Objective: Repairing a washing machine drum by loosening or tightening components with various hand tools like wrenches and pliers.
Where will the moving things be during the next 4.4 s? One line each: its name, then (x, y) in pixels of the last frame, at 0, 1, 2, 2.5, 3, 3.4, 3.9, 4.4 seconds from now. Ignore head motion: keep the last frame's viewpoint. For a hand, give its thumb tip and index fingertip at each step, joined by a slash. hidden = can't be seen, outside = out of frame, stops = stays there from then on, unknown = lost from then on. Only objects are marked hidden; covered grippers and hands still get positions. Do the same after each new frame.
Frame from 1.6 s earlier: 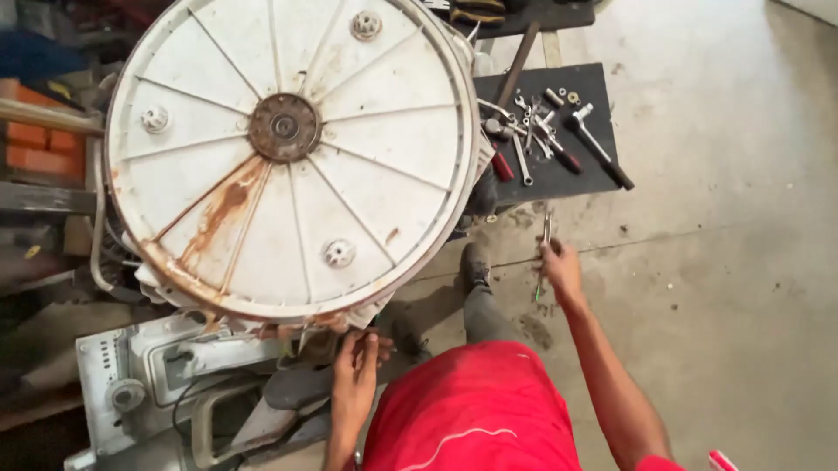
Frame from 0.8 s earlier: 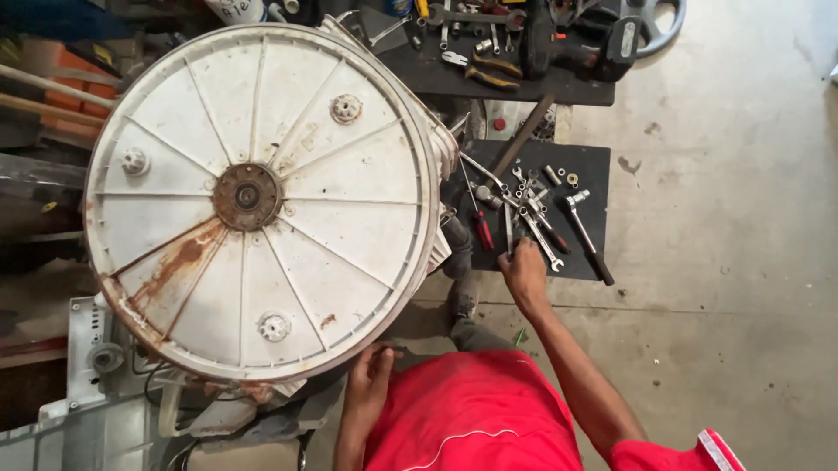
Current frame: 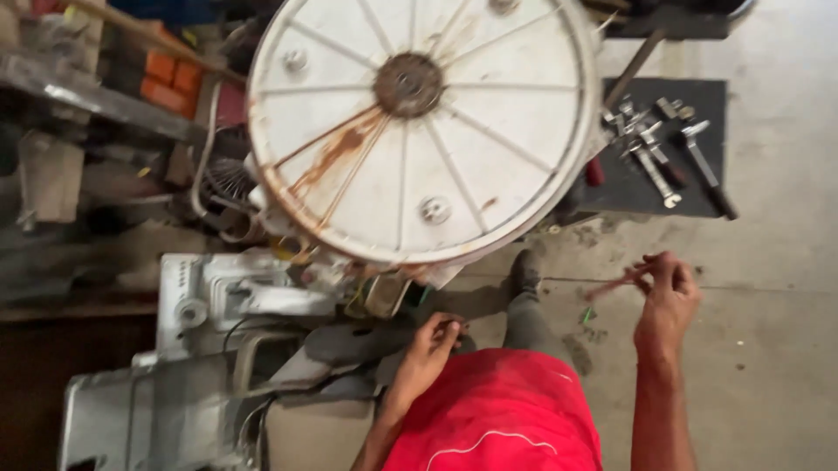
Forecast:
medium silver combination wrench: (621, 280) (438, 307) (436, 306) (567, 278) (613, 165) stops
left hand: (455, 325)/(460, 325) (403, 341)/(412, 344) (389, 305)/(402, 321) (363, 322)/(405, 331) (366, 341)/(410, 322) (422, 318)/(453, 312) (465, 300)/(460, 289) (462, 301)/(463, 291)
right hand: (667, 253)/(651, 264) (450, 300)/(427, 307) (439, 298)/(434, 320) (575, 250)/(558, 258) (615, 165)/(610, 161) (653, 150)/(659, 140) (644, 120)/(643, 117) (616, 115)/(614, 112)

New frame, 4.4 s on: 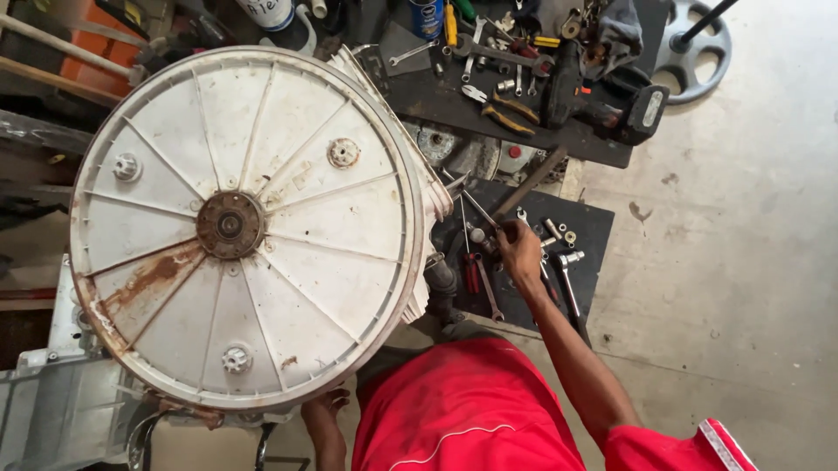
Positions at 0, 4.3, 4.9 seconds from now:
long thin silver wrench: (479, 209) (517, 211) (517, 211)
right hand: (501, 233)/(502, 227) (501, 49)/(498, 41) (474, 52)/(492, 47)

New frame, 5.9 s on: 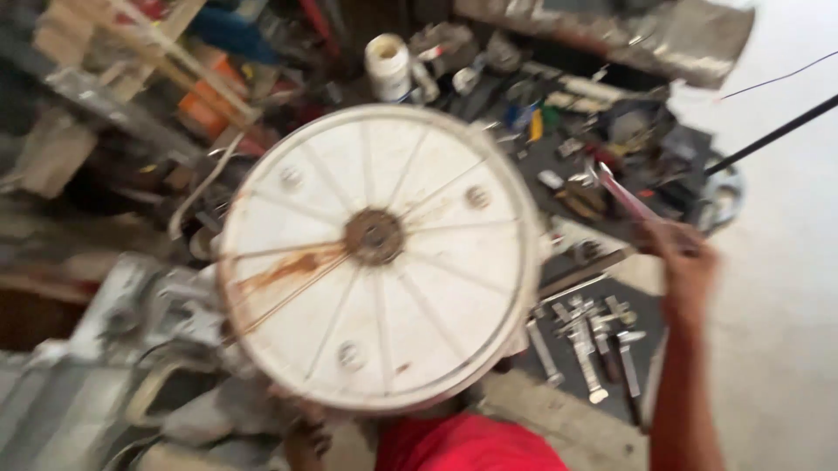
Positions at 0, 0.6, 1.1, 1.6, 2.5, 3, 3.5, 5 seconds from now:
long shiny combination wrench: (631, 203) (349, 460) outside (326, 449) (491, 464) (588, 338) (542, 304) (542, 304)
left hand: (346, 398)/(318, 375) (160, 375)/(167, 362) (265, 350)/(266, 332) (272, 345)/(270, 328) (265, 341)/(265, 328) unknown
right hand: (650, 222)/(645, 222) (353, 466)/(345, 460) (310, 460)/(304, 460) (330, 445)/(319, 442) (491, 455)/(484, 440) (597, 356)/(595, 357) (565, 303)/(568, 301) (393, 446)/(399, 430)

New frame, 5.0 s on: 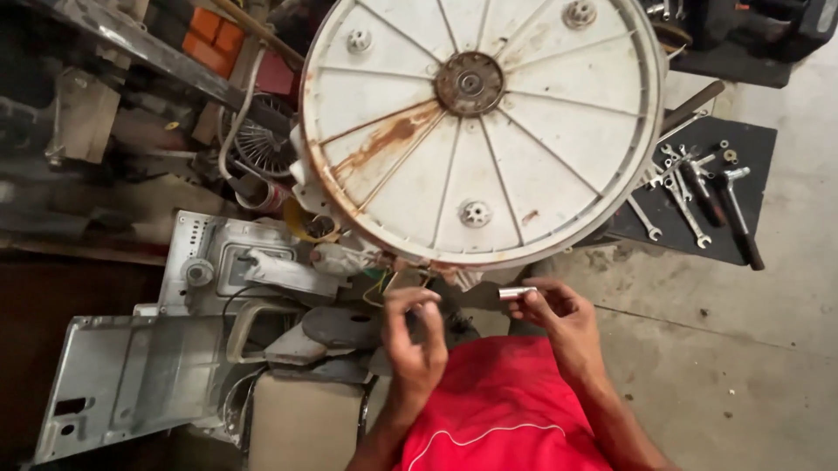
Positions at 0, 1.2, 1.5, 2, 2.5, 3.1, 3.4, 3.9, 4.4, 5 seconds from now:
large ratchet with black grip: (740, 217) (740, 217) (740, 217) (740, 217) (739, 221) (769, 229) (696, 259) (506, 334) (472, 356) (479, 357)
deep chrome socket: (516, 293) (468, 281) (483, 294) (660, 228) (654, 197) stops
left hand: (427, 303)/(431, 297) (471, 292)/(471, 293) (490, 306)/(491, 306) (620, 275)/(610, 286) (636, 237)/(631, 235) (623, 240)/(619, 238) (582, 266)/(585, 263) (527, 378)/(516, 357) (475, 389)/(458, 415) (479, 395)/(468, 406)
right hand: (526, 293)/(525, 282) (486, 280)/(487, 297) (496, 298)/(493, 310) (659, 221)/(665, 236) (702, 190)/(714, 187) (801, 189)/(781, 190) (719, 210)/(704, 211) (528, 287)/(524, 309) (484, 271)/(481, 287) (495, 280)/(482, 292)

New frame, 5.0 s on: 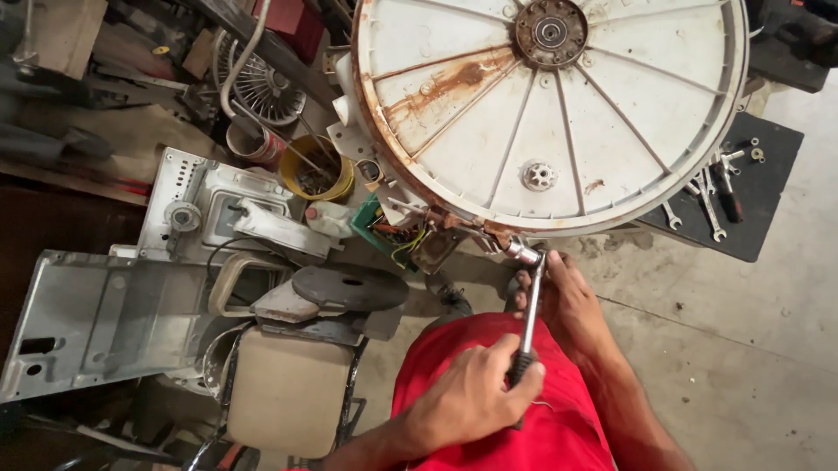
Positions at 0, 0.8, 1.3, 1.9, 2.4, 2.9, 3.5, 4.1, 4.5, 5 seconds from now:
large ratchet with black grip: (529, 330) (516, 286) (536, 338) (605, 325) (762, 296) (804, 220) (758, 192) stops
small ratchet with red and black grip: (727, 192) (727, 192) (727, 192) (727, 192) (727, 192) (727, 192) (727, 192) (722, 177) (718, 167) (721, 152)
left hand: (541, 366)/(521, 377) (500, 315)/(503, 293) (527, 394)/(532, 371) (571, 352)/(561, 340) (619, 311)/(618, 303) (650, 148)/(638, 146) (619, 134)/(605, 139) stops
right hand: (550, 254)/(532, 264) (540, 269)/(540, 250) (554, 248)/(539, 266) (624, 264)/(611, 265) (793, 253)/(799, 237) (765, 198)/(762, 176) (740, 190)/(739, 182) (716, 179)/(721, 174) (701, 170)/(704, 166) (705, 146)/(694, 146)

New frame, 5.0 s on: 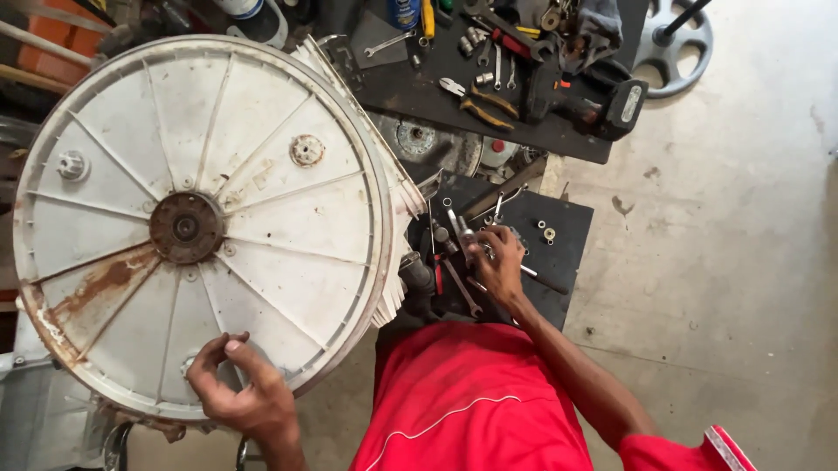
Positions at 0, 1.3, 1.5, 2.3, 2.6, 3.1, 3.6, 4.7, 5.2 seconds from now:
small ratchet with red and black grip: (490, 249) (277, 464) (259, 464) outside outside outside (242, 460) outside outside
left hand: (224, 345)/(222, 343) outside outside/(279, 452) outside outside outside outside/(260, 462) outside outside/(103, 468)
right hand: (470, 247)/(473, 240) (272, 451)/(285, 431) (240, 446)/(253, 438) (254, 425)/(244, 435) (240, 429)/(222, 447) (241, 432)/(229, 430) (226, 447)/(241, 430) (244, 426)/(239, 440) (238, 435)/(243, 445)

